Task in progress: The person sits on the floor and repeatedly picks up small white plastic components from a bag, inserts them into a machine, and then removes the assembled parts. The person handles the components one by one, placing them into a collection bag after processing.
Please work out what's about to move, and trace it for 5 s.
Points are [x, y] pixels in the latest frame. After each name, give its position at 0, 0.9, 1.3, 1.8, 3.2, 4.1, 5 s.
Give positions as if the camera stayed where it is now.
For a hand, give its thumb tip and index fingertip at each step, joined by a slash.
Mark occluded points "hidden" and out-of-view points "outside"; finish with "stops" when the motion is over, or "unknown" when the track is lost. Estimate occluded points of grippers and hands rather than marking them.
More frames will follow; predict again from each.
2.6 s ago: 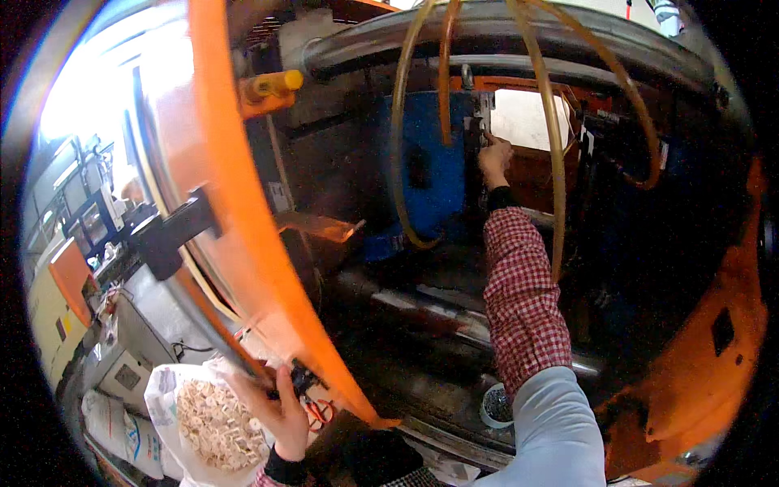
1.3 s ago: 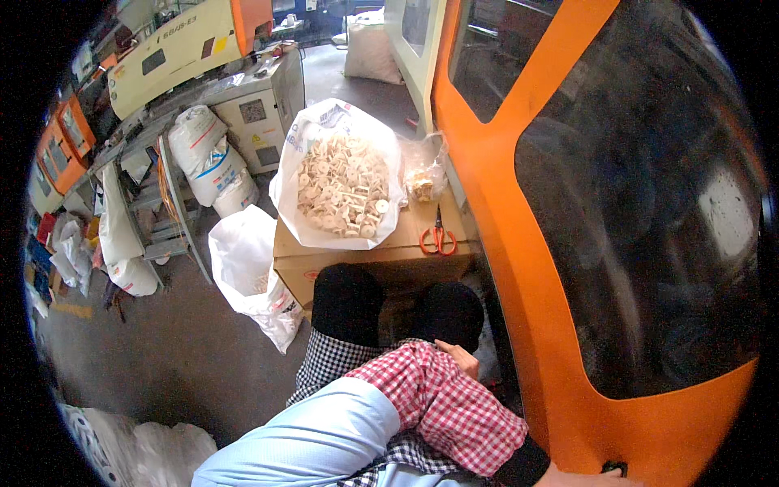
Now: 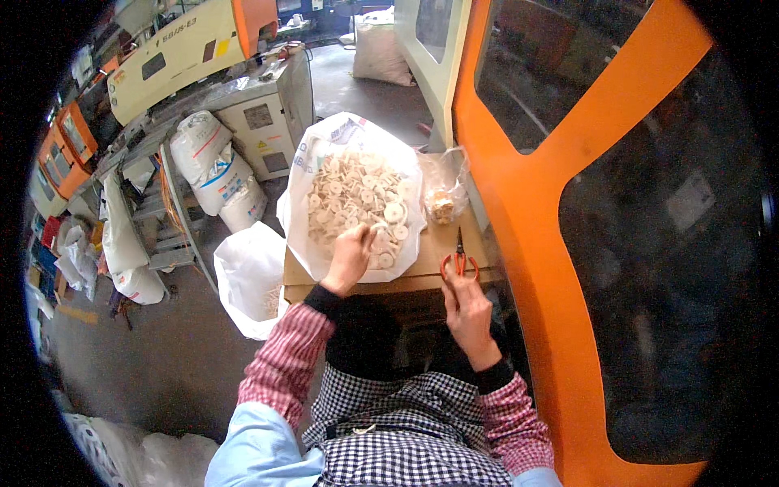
white plastic runner with molded discs: [387, 236] [300, 281] [359, 327] [289, 273] [329, 307] [342, 321] [323, 340]
left hand: [374, 231]/[371, 235] [292, 285]/[298, 279] [338, 328]/[339, 314] [289, 286]/[297, 282] [317, 319]/[324, 315] [320, 329]/[331, 331] [307, 360]/[307, 353]
right hand: [447, 288]/[450, 266] [367, 227]/[378, 202] [362, 298]/[354, 313] [343, 217]/[349, 210] [331, 292]/[313, 282] [342, 342]/[335, 336] [366, 233]/[368, 240]

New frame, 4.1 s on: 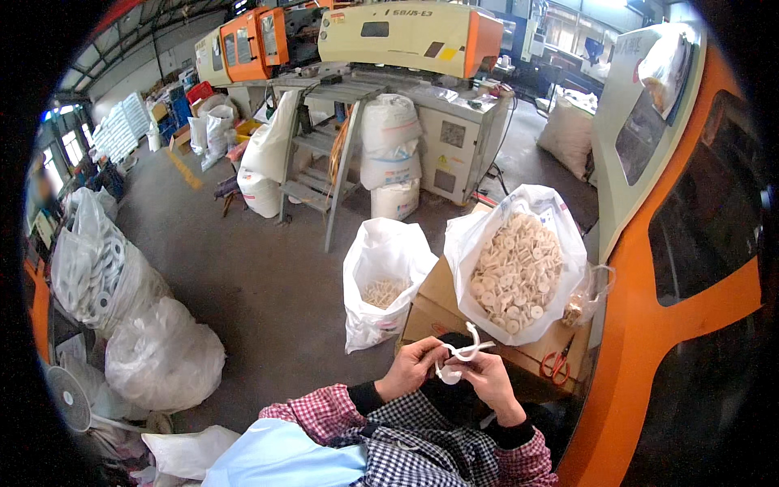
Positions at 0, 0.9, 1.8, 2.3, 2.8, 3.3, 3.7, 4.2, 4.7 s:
orange sliding machine door: [682, 408] [682, 408] [682, 408] [682, 408] [682, 408] [682, 408] [682, 408] [702, 420] [717, 337]
white plastic runner with molded discs: [460, 353] [425, 355] hidden hidden hidden hidden hidden hidden hidden
left hand: [442, 349]/[447, 355] [402, 363]/[407, 359] [496, 395]/[499, 390] [491, 416]/[490, 413] [483, 416]/[485, 415] [488, 427]/[488, 424] [486, 426]/[487, 422] [485, 424]/[488, 421] [612, 420]/[631, 404]
right hand: [453, 369]/[450, 362] [518, 297]/[513, 302] [578, 463]/[582, 457] unknown

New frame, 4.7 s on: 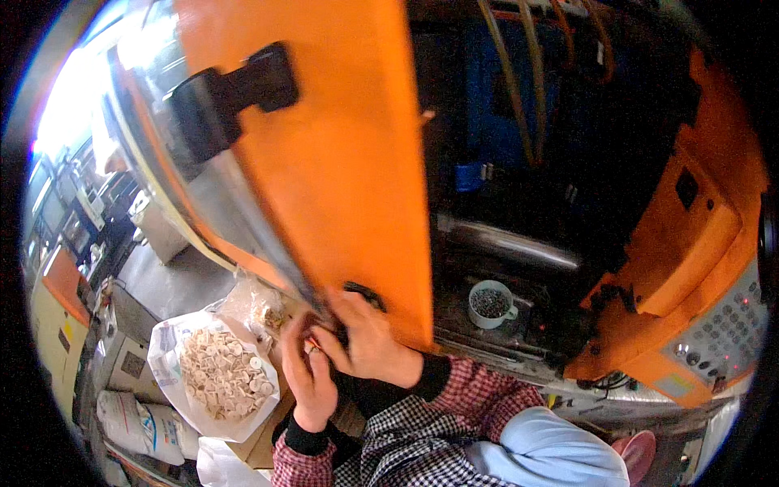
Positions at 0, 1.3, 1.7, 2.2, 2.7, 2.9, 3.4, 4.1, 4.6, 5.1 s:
orange sliding machine door: [286, 170] [201, 138] stops
white plastic runner with molded discs: hidden hidden hidden hidden hidden hidden hidden [454, 68] [454, 68] [437, 69]
bunch of small metal inserts: hidden [487, 303] [467, 310] [466, 313] [440, 334] [408, 358] [371, 376] stops
left hand: [312, 345]/[300, 319] [315, 324]/[284, 310] [450, 295]/[467, 301] [449, 293]/[469, 297] [436, 334]/[442, 329] [401, 354]/[410, 359] [368, 373]/[373, 378] [366, 375]/[372, 376] stops
right hand: [319, 333]/[328, 287] [490, 305]/[485, 294] [479, 308]/[477, 298] [483, 300]/[477, 292] [450, 327]/[444, 315] [414, 354]/[410, 344] [378, 378]/[369, 366] [381, 365]/[369, 357] [472, 110]/[471, 108] [475, 85]/[470, 87]

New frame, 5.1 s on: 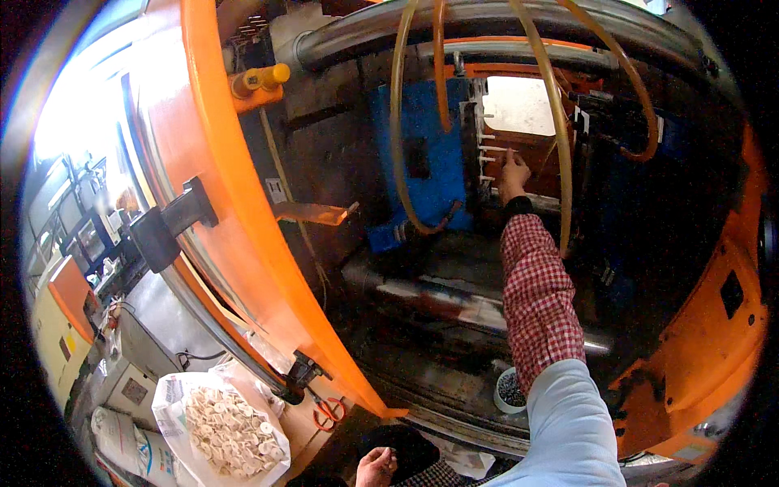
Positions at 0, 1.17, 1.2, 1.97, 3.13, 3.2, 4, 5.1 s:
white plastic runner with molded discs: [487, 149] [353, 468] [351, 469] [318, 471] [325, 481] [323, 480] [308, 475] [270, 454]
bunch of small metal inserts: [388, 454] hidden hidden outside outside outside outside [383, 466]
left hand: [387, 446]/[393, 447] outside outside outside outside outside outside [379, 461]/[391, 462]
right hand: [509, 149]/[504, 151] [400, 444]/[398, 443] [398, 444]/[396, 443] [357, 442]/[353, 441] [347, 455]/[341, 456] [345, 455]/[340, 456] [312, 450]/[311, 447] [389, 464]/[384, 458]

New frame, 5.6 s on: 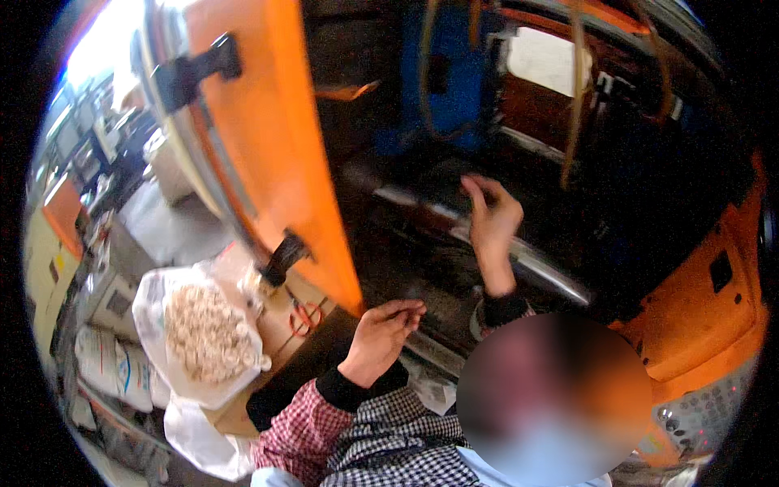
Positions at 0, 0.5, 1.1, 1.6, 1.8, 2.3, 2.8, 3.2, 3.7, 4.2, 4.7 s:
bunch of small metal inserts: [419, 309] [411, 311] [411, 308] [418, 274] [411, 248] [405, 242] [412, 281] [414, 282] [414, 257] [419, 244] [419, 274]
left hand: [408, 316]/[418, 306] [408, 304]/[415, 310] [415, 309]/[414, 308] [408, 267]/[415, 270] [405, 241]/[416, 250] [401, 235]/[416, 245] [406, 275]/[420, 283] [409, 278]/[422, 285] [403, 254]/[412, 265] [412, 240]/[428, 250] [414, 269]/[427, 271]
right hand: [467, 185]/[470, 184] [509, 115]/[512, 122] [499, 113]/[504, 118] [494, 125]/[493, 121] [429, 210]/[429, 204] [457, 158]/[458, 157] [507, 95]/[512, 97] [503, 97]/[507, 96] [473, 127]/[473, 124] [429, 236]/[429, 229] [514, 74]/[518, 76]

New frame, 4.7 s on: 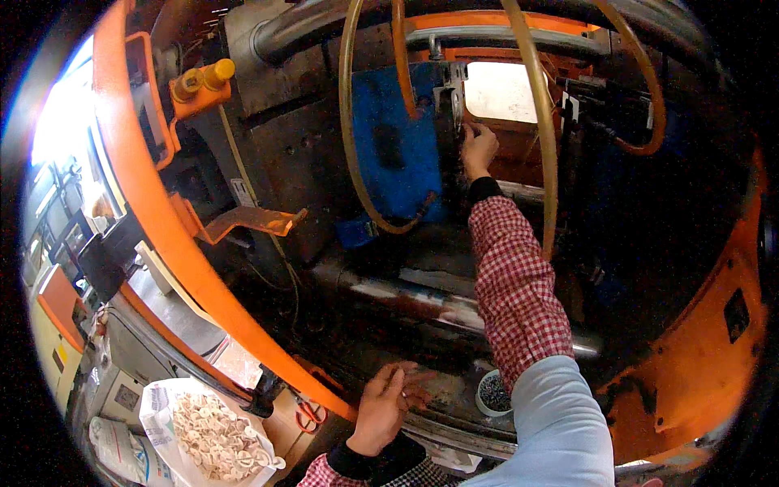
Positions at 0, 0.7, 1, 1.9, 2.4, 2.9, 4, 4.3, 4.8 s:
orange sliding machine door: [158, 250] [158, 250] [158, 250] [158, 250] [158, 250] [158, 251] [240, 249] [350, 330] [430, 393]
left hand: [399, 368]/[414, 365] [396, 369]/[412, 373] [397, 376]/[415, 388] [389, 368]/[404, 376] [287, 428]/[243, 408] [239, 391]/[211, 375] [327, 418]/[322, 410] outside/[493, 475] outside/[659, 474]
right hand: [465, 125]/[470, 125] [458, 130]/[463, 124] [453, 138]/[458, 122] [399, 378]/[399, 364] [469, 124]/[472, 123] [458, 101]/[462, 102] outside outside outside

